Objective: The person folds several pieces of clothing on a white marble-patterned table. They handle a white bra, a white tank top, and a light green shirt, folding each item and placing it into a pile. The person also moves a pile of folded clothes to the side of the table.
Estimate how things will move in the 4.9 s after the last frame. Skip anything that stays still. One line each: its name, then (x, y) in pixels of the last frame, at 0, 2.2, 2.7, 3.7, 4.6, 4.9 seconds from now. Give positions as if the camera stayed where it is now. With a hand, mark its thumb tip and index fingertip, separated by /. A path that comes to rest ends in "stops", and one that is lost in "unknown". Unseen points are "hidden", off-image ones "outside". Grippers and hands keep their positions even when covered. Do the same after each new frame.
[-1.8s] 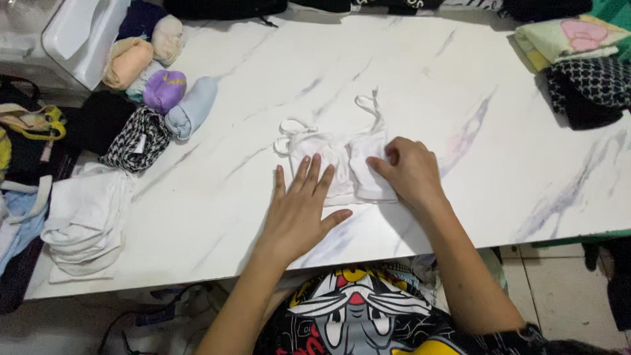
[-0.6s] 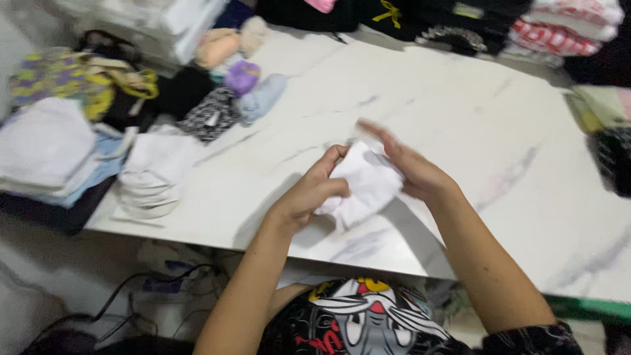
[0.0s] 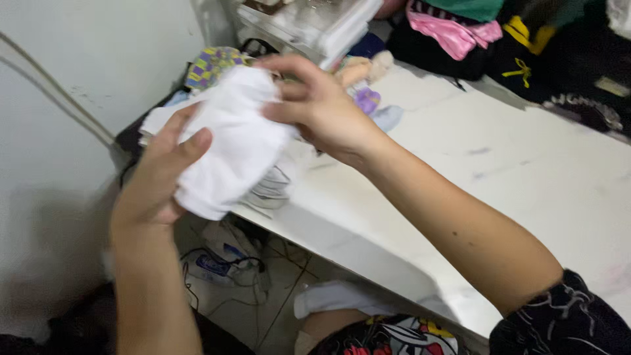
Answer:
white ankle sock with black toe: hidden hidden outside (581, 319) (481, 254) (490, 247)
left hand: (213, 140)/(212, 110) (492, 218)/(503, 168) outside (574, 282)/(547, 289) (464, 290)/(460, 236) (477, 291)/(466, 239)
right hand: (271, 111)/(265, 68) outside outside outside outside outside

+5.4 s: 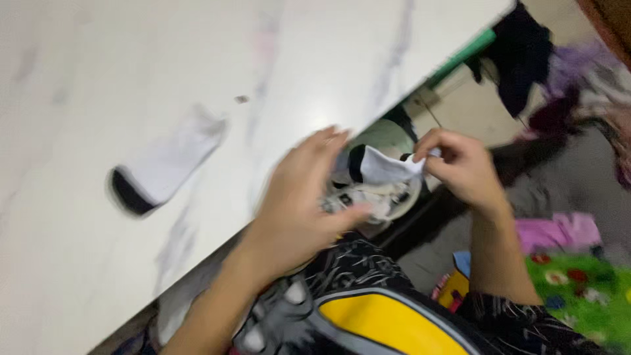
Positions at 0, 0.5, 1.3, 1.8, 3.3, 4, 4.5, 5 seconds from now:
white ankle sock with black toe: (168, 163) (168, 163) (172, 165) (166, 168) (186, 203) (178, 200) (177, 196) (181, 191)
white ankle sock with black toe: (385, 166) (233, 184) (175, 168) (170, 170) (191, 208) (183, 204) (176, 199) (179, 194)
left hand: (361, 209)/(342, 139) (201, 200)/(186, 178) (190, 169)/(142, 136) (136, 175)/(91, 159) (168, 167)/(148, 170) (161, 217)/(129, 167) (158, 211)/(146, 188) (158, 194)/(158, 190)
right hand: (424, 164)/(418, 159) (260, 130)/(247, 82) (185, 172)/(155, 139) (192, 211)/(135, 162) (216, 228)/(197, 218) (212, 216)/(189, 207) (208, 217)/(189, 210) (203, 197)/(183, 195)

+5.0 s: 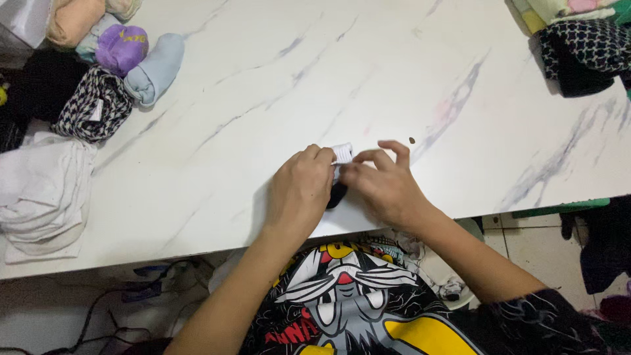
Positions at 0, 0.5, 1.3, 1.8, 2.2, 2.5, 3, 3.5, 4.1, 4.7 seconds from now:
white ankle sock with black toe: (338, 173) (331, 161) (339, 152) (286, 153) (117, 145) hidden hidden hidden hidden (133, 163)
white ankle sock with black toe: (338, 175) (331, 161) (339, 152) (286, 153) (117, 145) hidden hidden hidden hidden (133, 163)
cream scalloped bra top: hidden hidden hidden hidden hidden hidden (436, 208) (437, 244) (535, 251) (525, 157)
left hand: (328, 167)/(327, 164) (327, 153)/(326, 155) (327, 153)/(326, 146) (289, 180)/(284, 158) (148, 168)/(123, 154) (170, 175)/(132, 153) (420, 191)/(403, 132) (466, 225)/(478, 169) (549, 269)/(601, 225) (416, 124)/(433, 101)
right hand: (350, 185)/(342, 177) (339, 148)/(349, 149) (340, 165)/(343, 159) (338, 186)/(322, 153) (343, 186)/(326, 164) (459, 169)/(470, 156) (459, 224)/(464, 217) (447, 237)/(453, 224) (550, 272)/(546, 267) outside

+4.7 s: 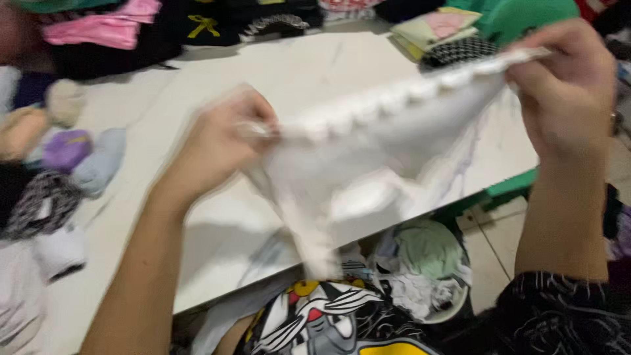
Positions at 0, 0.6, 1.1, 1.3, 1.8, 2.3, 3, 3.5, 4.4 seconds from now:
cream scalloped bra top: (370, 148) (302, 183) (305, 178) (300, 176) (295, 175) (296, 187) (267, 170) (251, 165) (258, 164)
white cropped tank top: hidden (329, 211) (311, 224) (242, 152) (257, 104) hidden hidden hidden hidden
left hand: (270, 143)/(274, 124) (250, 170)/(234, 140) (288, 186)/(235, 151) (292, 190)/(242, 163) (291, 192)/(244, 163) (267, 197)/(250, 149) (243, 171)/(240, 173) (214, 141)/(203, 133) (239, 145)/(214, 124)
right hand: (519, 64)/(527, 59) (339, 134)/(336, 111) (333, 135)/(342, 111) (238, 158)/(232, 166) (272, 105)/(266, 90) (367, 197)/(347, 188) (335, 157)/(327, 149) (293, 97)/(300, 102) (290, 113)/(290, 92)

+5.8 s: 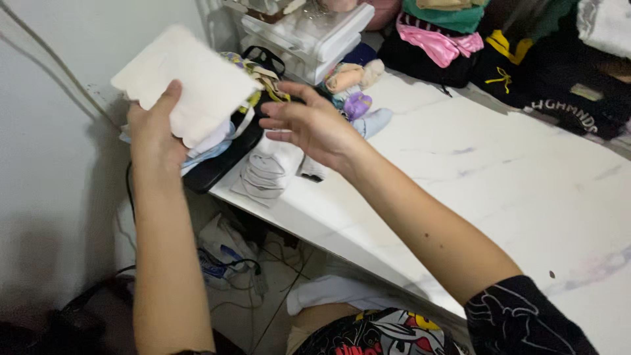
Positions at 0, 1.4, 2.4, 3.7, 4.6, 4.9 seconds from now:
right hand: (278, 109)/(280, 86) (396, 178)/(391, 146) outside outside outside outside

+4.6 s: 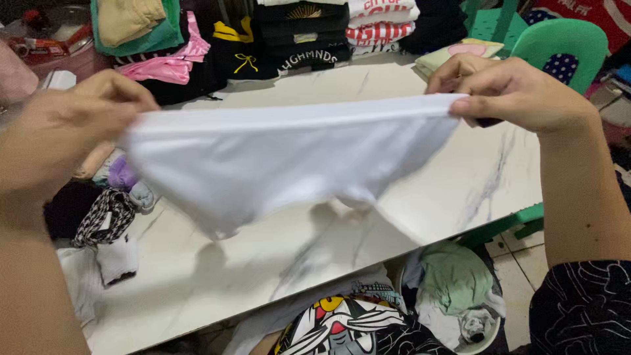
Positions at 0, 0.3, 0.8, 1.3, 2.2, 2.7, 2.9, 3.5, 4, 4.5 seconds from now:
white cropped tank top: hidden hidden (285, 212) (286, 227) (269, 211) (235, 199) (230, 194) (271, 199) (258, 214) (258, 204)
left hand: (161, 132)/(168, 126) (185, 90)/(179, 67) (207, 192)/(220, 190) (313, 299)/(321, 275) (227, 214)/(218, 208) (205, 192)/(208, 172) (169, 186)/(167, 157) (239, 237)/(257, 221) (264, 254)/(273, 231) (272, 247)/(269, 233)
right hand: (456, 116)/(457, 121) (413, 74)/(420, 62) (323, 272)/(307, 261) (401, 214)/(379, 211) (306, 149)/(297, 145) (285, 195)/(264, 183) (300, 161)/(291, 147) (345, 194)/(333, 199) (272, 212)/(245, 203) (293, 239)/(278, 224)

